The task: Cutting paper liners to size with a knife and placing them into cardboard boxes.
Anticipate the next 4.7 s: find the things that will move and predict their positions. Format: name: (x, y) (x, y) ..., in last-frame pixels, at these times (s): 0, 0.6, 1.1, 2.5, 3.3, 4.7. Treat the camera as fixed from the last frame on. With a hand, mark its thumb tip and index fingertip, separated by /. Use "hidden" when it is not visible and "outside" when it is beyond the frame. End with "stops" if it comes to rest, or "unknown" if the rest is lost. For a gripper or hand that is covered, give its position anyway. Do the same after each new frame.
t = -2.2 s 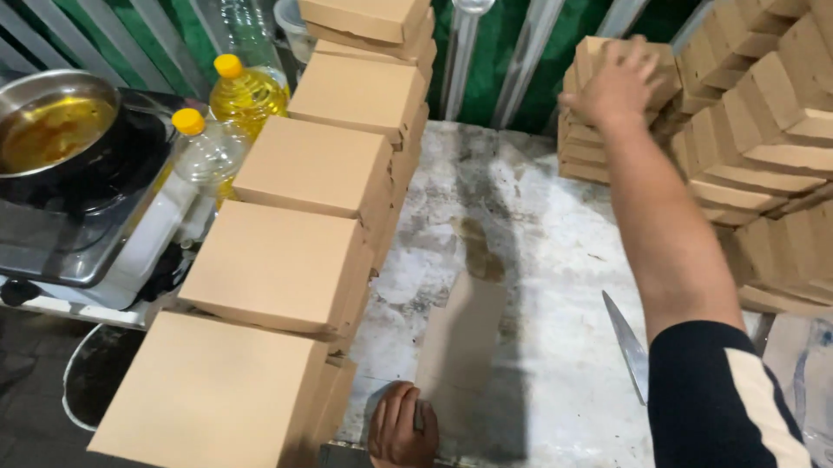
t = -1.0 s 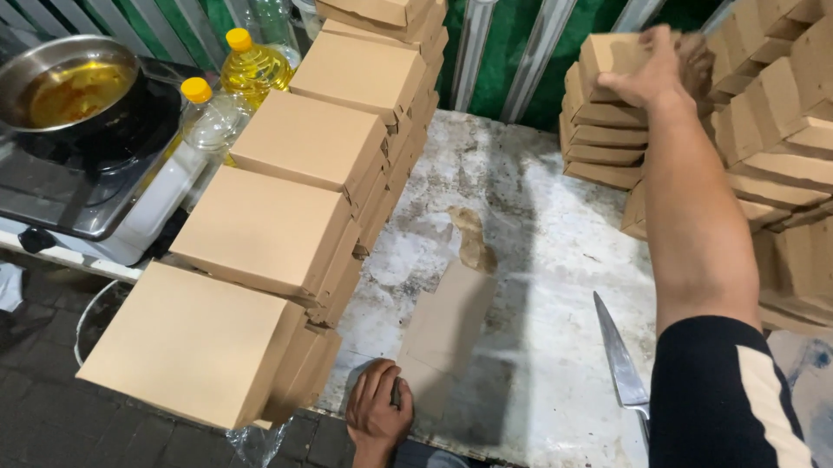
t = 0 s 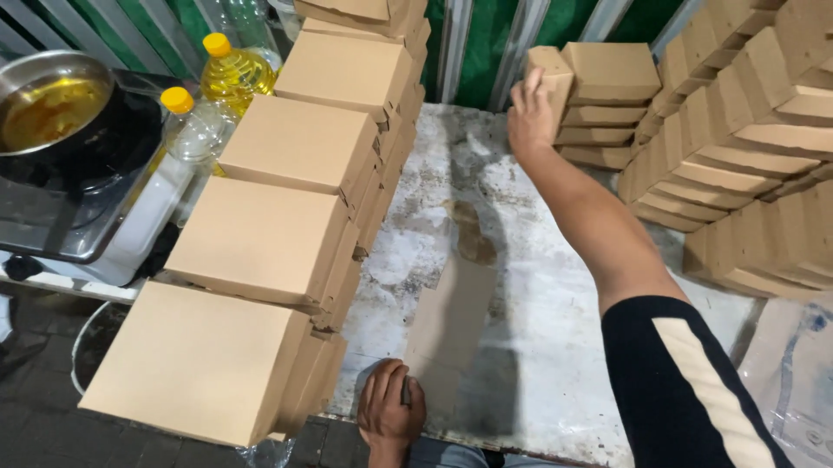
small brown cardboard box: (548, 85) (553, 327) (557, 349) (550, 332) (548, 329) (558, 335)
brown paper liner strip: (452, 319) (452, 319) (452, 319) (470, 304) (463, 330) (556, 367)
left hand: (410, 377)/(407, 366) (432, 374)/(416, 356) (530, 389)/(550, 359) (475, 336)/(443, 296) (451, 347)/(440, 326) (544, 414)/(520, 386)
right hand: (510, 119)/(518, 98) (528, 376)/(563, 324) (588, 407)/(627, 367) (588, 401)/(603, 376) (585, 404)/(601, 378) (599, 389)/(606, 373)

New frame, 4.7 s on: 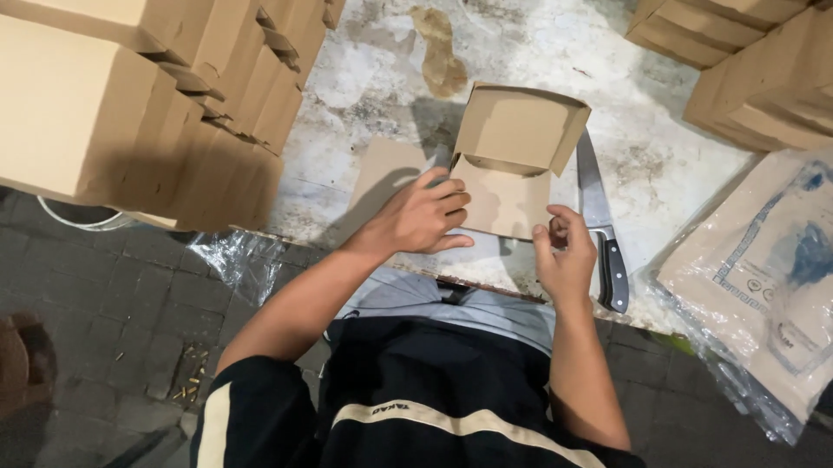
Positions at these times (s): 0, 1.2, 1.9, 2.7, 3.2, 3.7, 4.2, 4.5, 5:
small brown cardboard box: (510, 169) (510, 169) (497, 196) (500, 196) (495, 198) (495, 190) outside outside outside
left hand: (476, 243)/(458, 217) (462, 156)/(442, 122) (440, 200)/(457, 198) (474, 224)/(476, 210) (463, 221)/(467, 214) (459, 219)/(463, 207) (382, 228)/(359, 195) (374, 230)/(359, 207) (381, 223)/(370, 205)
right hand: (542, 227)/(553, 211) (523, 241)/(570, 195) (518, 239)/(581, 202) (537, 241)/(590, 210) (537, 250)/(568, 229) (530, 216)/(543, 198) outside outside outside

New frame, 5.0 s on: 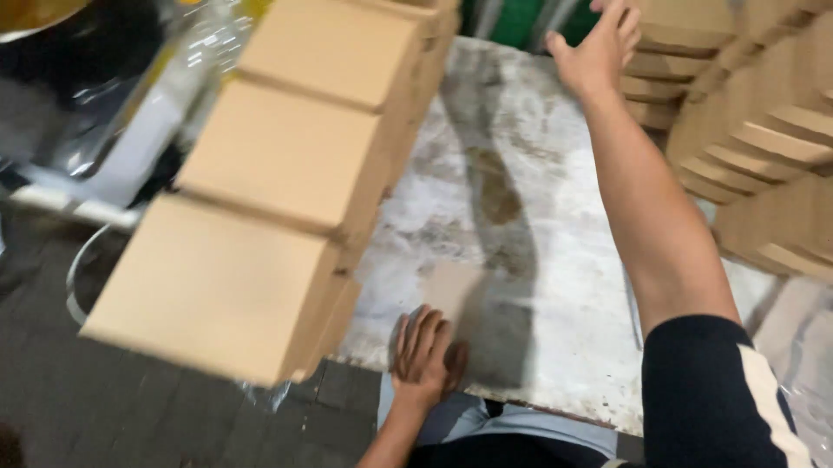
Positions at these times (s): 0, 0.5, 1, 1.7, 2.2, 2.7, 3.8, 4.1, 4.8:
small brown cardboard box: (679, 23) (687, 7) (655, 48) (621, 343) (603, 334) (600, 317) (622, 293) (622, 293) (598, 306)
brown paper liner strip: (453, 302) (453, 302) (453, 302) (453, 302) (453, 302) (459, 325) (591, 344) (586, 334) (579, 339)
left hand: (465, 345)/(451, 326) (466, 335)/(452, 322) (470, 331)/(457, 317) (550, 376)/(589, 337) (562, 292)/(534, 282) (498, 243)/(487, 236) (545, 325)/(543, 318) (551, 327)/(545, 309) (546, 378)/(533, 350)
right hand: (556, 28)/(599, 8) (633, 25)/outside (596, 105)/(660, 56) (583, 392)/(631, 347) (611, 378)/(638, 356) (605, 380)/(635, 360) (662, 400)/(665, 353) (656, 365)/(662, 346) (602, 389)/(620, 362)

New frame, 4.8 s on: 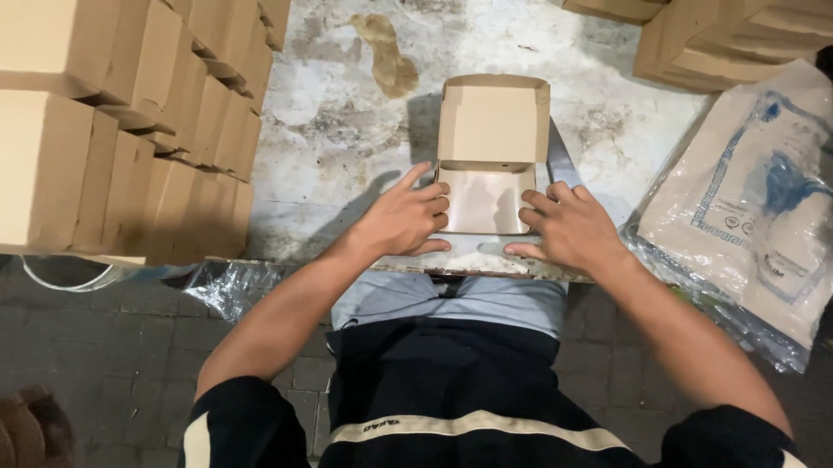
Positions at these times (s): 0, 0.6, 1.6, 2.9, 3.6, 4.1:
small brown cardboard box: (489, 159) (490, 160) (486, 200) outside outside hidden
left hand: (452, 244)/(436, 220) (449, 170)/(430, 139) (449, 243)/(452, 216) (380, 229)/(364, 206) (375, 231)/(367, 221) (384, 221)/(373, 215)
right hand: (509, 245)/(527, 216) (513, 252)/(543, 195) (528, 243)/(574, 200) outside (396, 130)/(399, 133) (589, 290)/(590, 291)

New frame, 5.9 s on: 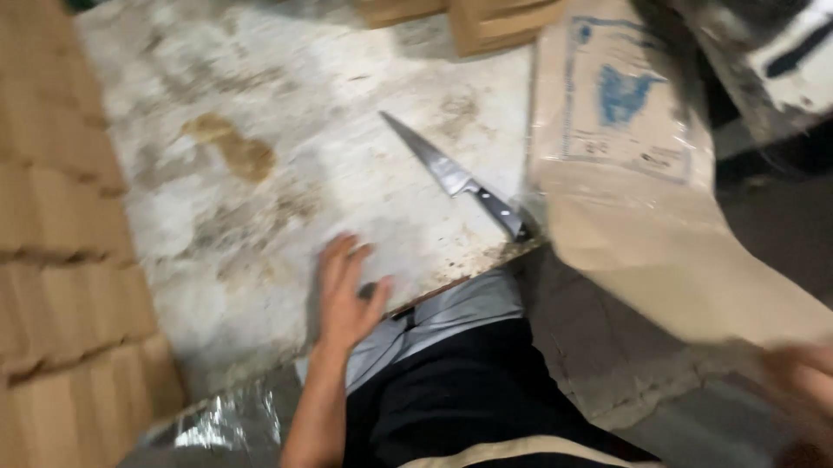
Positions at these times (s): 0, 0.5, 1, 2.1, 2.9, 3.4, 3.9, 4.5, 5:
large brown paper sheet: (683, 273) (542, 183) (408, 99) (365, 233) (373, 267) (359, 220) (342, 258) (331, 257) (331, 256)
left hand: (388, 274)/(369, 245) (504, 301)/(460, 201) (238, 323)/(279, 257) (352, 335)/(341, 309) (317, 347)/(320, 331) (300, 311)/(300, 320) (278, 320)/(270, 331) (270, 326)/(260, 331) (356, 262)/(328, 226)

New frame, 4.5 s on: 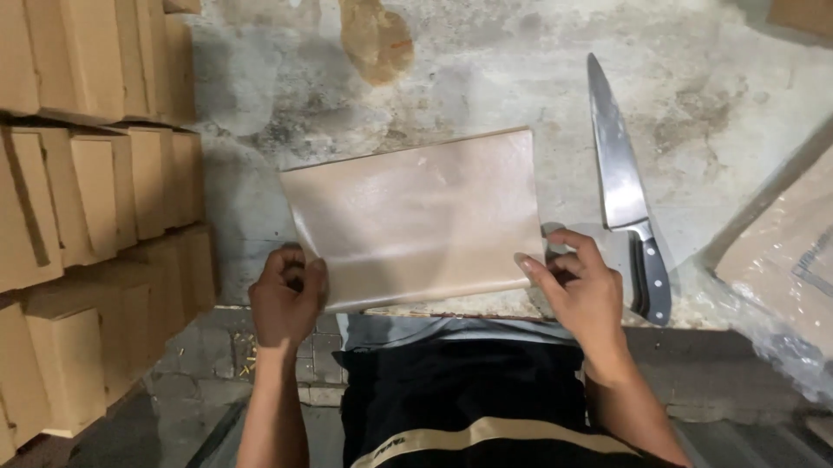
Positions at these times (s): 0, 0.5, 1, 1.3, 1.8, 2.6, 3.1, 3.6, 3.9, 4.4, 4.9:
large brown paper sheet: (416, 221) (418, 227) (422, 227) (423, 225) (424, 223) (424, 224) (433, 224) (437, 221) (421, 220) stops
left hand: (319, 265)/(306, 262) (448, 263)/(437, 204) (458, 254)/(434, 179) (457, 250)/(435, 176) (455, 248)/(435, 174) (456, 248)/(434, 173) (460, 249)/(432, 172) (464, 249)/(396, 159) (467, 248)/(400, 158) (460, 244)/(396, 164) (462, 243)/(400, 162)
right hand: (526, 265)/(549, 244) (521, 264)/(542, 237) (525, 268)/(545, 235) (520, 264)/(541, 233) (528, 270)/(543, 234) (522, 267)/(543, 234) (521, 263)/(543, 234) (525, 260)/(547, 231) (550, 261)/(573, 235) (426, 339)/(431, 282) (507, 337)/(504, 290)

